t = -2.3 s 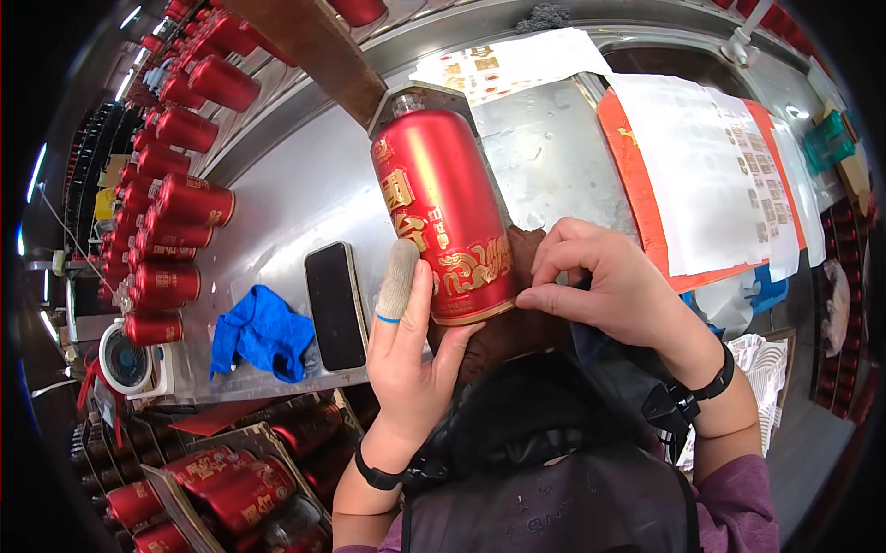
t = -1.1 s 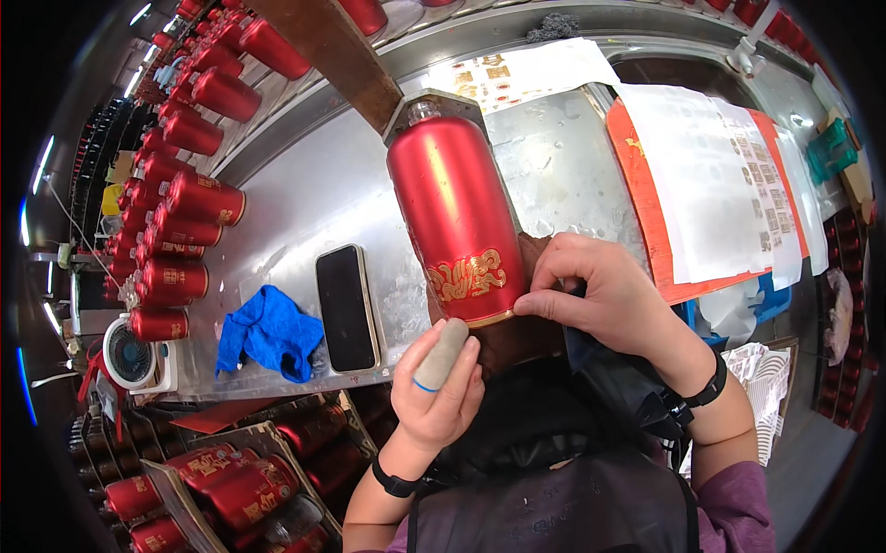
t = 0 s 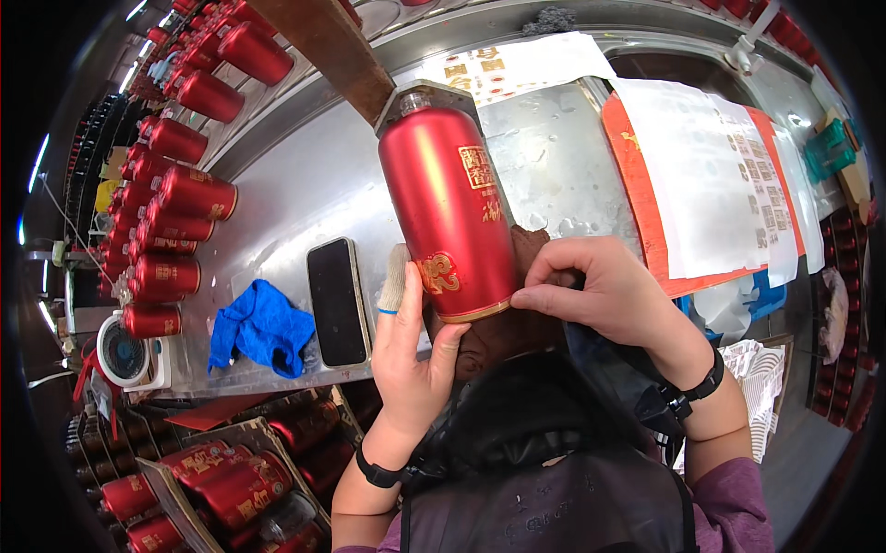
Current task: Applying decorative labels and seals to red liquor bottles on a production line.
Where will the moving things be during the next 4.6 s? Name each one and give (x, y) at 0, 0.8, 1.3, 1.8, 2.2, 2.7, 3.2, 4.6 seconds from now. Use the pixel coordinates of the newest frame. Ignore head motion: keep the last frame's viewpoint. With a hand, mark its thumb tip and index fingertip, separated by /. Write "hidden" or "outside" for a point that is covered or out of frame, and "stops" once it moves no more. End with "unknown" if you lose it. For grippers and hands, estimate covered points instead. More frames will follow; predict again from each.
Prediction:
left hand: (468, 321)/(414, 263) (485, 315)/(453, 253) (472, 320)/(410, 261) (491, 317)/(460, 258) (482, 312)/(442, 249) (476, 322)/(407, 259) (483, 353)/(489, 324) (470, 347)/(475, 331)
right hand: (521, 299)/(538, 300) (532, 302)/(540, 301) (520, 298)/(532, 299) (515, 302)/(531, 301) (519, 300)/(531, 300) (521, 292)/(520, 254) (515, 298)/(509, 241) (461, 200)/(452, 192)

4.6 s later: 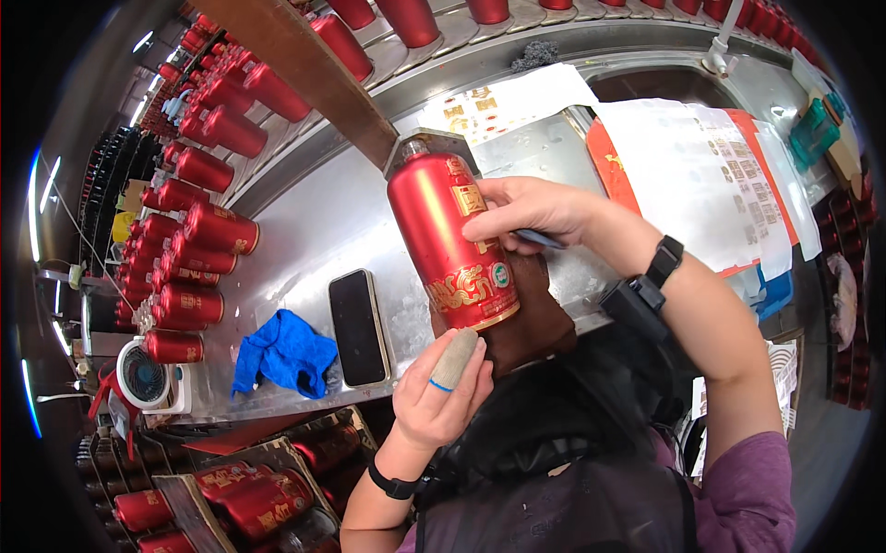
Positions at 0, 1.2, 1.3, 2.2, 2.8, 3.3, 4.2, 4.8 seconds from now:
dark blue squeegee: (540, 239) (540, 244) (539, 248) (531, 287) (553, 247) (547, 248) (545, 268) (555, 245)
right hand: (460, 230)/(455, 224) (462, 239)/(463, 214) (457, 237)/(457, 212) (452, 264)/(475, 191) (454, 249)/(466, 216) (459, 244)/(453, 226) (444, 251)/(439, 221) (461, 244)/(467, 196)

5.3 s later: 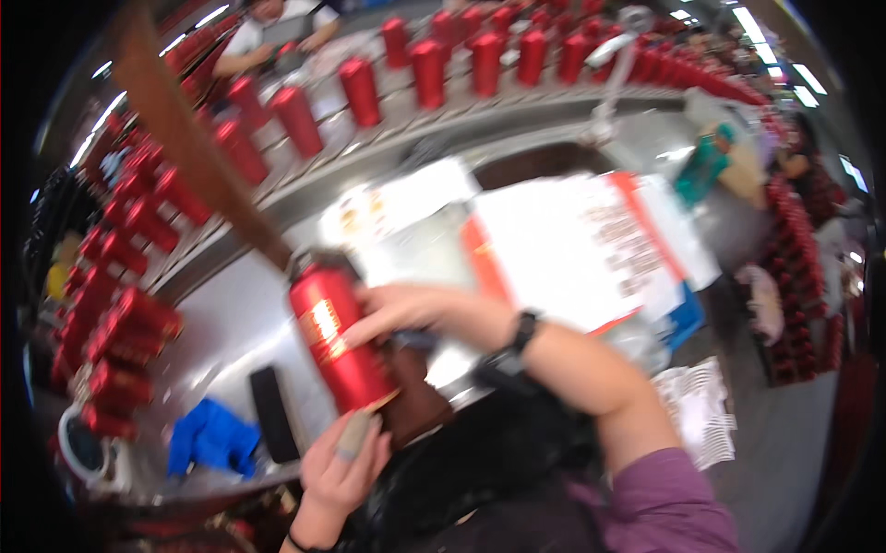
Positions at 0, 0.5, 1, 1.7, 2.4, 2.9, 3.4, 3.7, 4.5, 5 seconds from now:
plain red bottle: hidden hidden hidden hidden hidden hidden (324, 110) (349, 104) (366, 351) (355, 343)
dark blue squeegee: (413, 339) (407, 354) (443, 377) hidden hidden (479, 403) (389, 129) (364, 119) (437, 329) (428, 318)
left hand: (377, 436)/(375, 423) (407, 433)/(403, 406) (333, 330)/(302, 304) unknown
right hand: (339, 341)/(338, 322) (332, 333)/(348, 318) (419, 317)/(404, 334) (437, 376)/(470, 396) (413, 379)/(426, 399) (405, 363)/(435, 398) (351, 112)/(377, 86) (328, 110)/(354, 72) (341, 328)/(356, 298) (348, 296)/(359, 283)

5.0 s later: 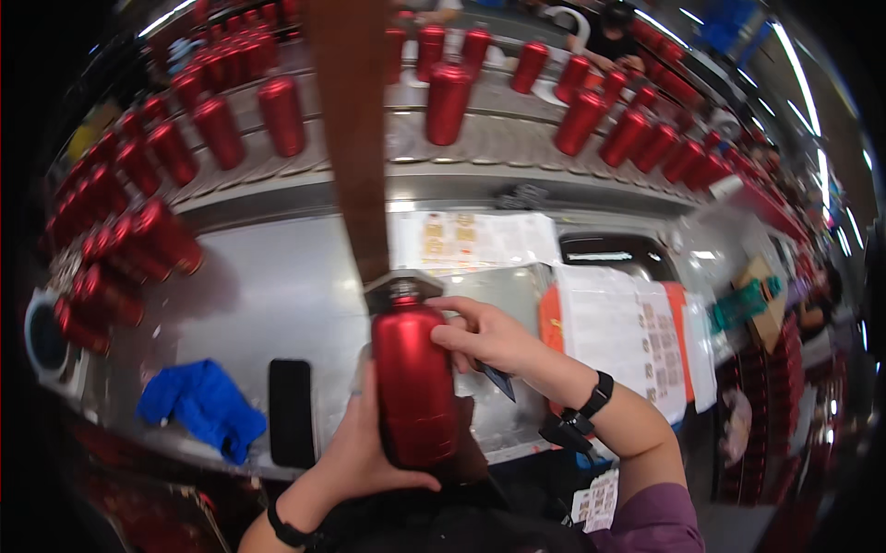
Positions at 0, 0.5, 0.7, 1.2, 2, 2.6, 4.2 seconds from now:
plain red bottle: (414, 380) (390, 377) (385, 378) (385, 374) (388, 373) (391, 370) (346, 353)
dark blue squeegee: (497, 379) (675, 385) (692, 403) hidden hidden (807, 376) (622, 542)
translucent white cover sheet: (609, 336) (609, 336) (609, 336) (609, 348) (608, 348) (766, 287) (701, 359)
left hand: (436, 475)/(368, 349) (382, 456)/(381, 399) (391, 451)/(371, 390) (385, 449)/(364, 393) (379, 446)/(363, 397) (382, 442)/(362, 391) (342, 429)/(302, 364)
right hand: (428, 334)/(426, 312) (658, 342)/(652, 348) (679, 365)/(675, 373) (573, 436)/(579, 419) (569, 434)/(572, 425) (831, 330)/(827, 325) (624, 518)/(641, 515)

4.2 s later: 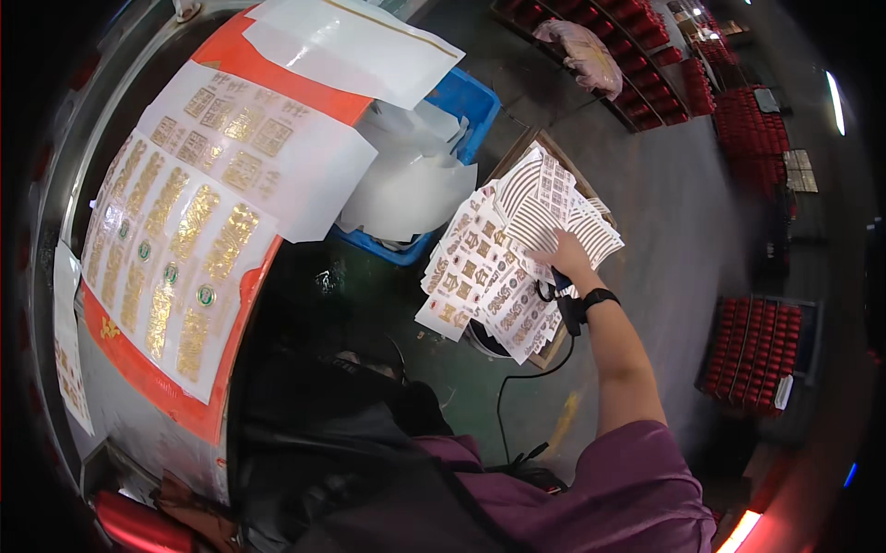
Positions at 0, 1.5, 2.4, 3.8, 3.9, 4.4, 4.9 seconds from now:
dark blue squeegee: (561, 279) (634, 229) (172, 46) (173, 69) (202, 56) (363, 36) (266, 38)
gold-striped decal sheet: (543, 210) (614, 155) hidden (80, 174) (94, 151) (88, 162) (88, 162)
left hand: (202, 533)/(156, 543) outside/(150, 548) outside/(174, 539) outside/(178, 531) outside/(177, 531) outside/(174, 542) outside/(177, 542)
right hand: (536, 254)/(556, 232) (673, 167)/(654, 164) unknown

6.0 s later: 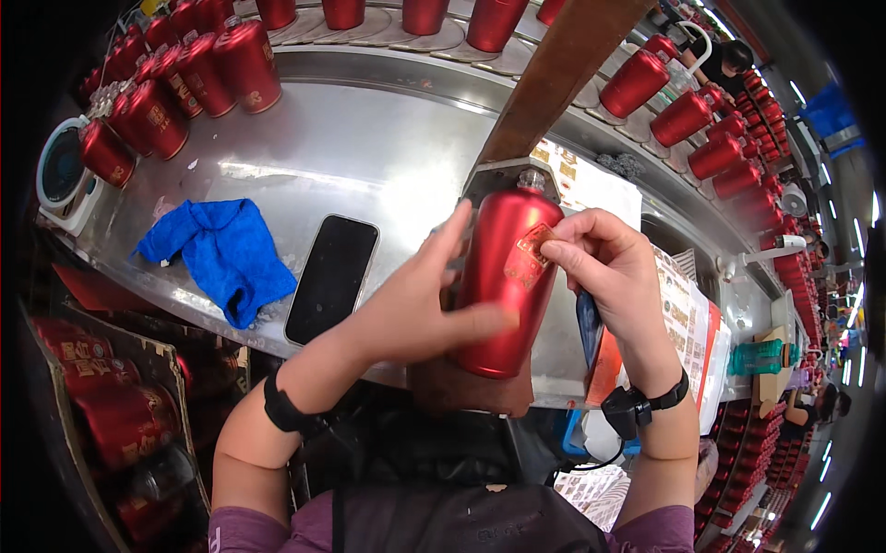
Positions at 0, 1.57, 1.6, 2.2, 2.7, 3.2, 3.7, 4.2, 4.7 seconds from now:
dark blue squeegee: (588, 326) (567, 333) (565, 339) (557, 352) (624, 286) (685, 272) (584, 338) (555, 352) (544, 356)
gold character decal: (527, 257) (509, 263) (509, 262) (505, 263) (578, 222) (666, 230) (529, 270) (513, 260) (502, 264)
left hand: (505, 320)/(461, 213) (508, 240)/(470, 190) (511, 243)/(473, 190) (512, 262)/(475, 189) (478, 295)/(450, 199) (491, 296)/(469, 206) (515, 270)/(474, 202) (517, 257)/(494, 205) (509, 255)/(491, 205)
right hand: (547, 248)/(548, 241) (541, 241)/(548, 215) (535, 252)/(543, 220) (529, 283)/(541, 216) (608, 218)/(602, 218) (670, 227)/(674, 232) (543, 263)/(550, 261) (530, 267)/(545, 223) (522, 277)/(531, 224)

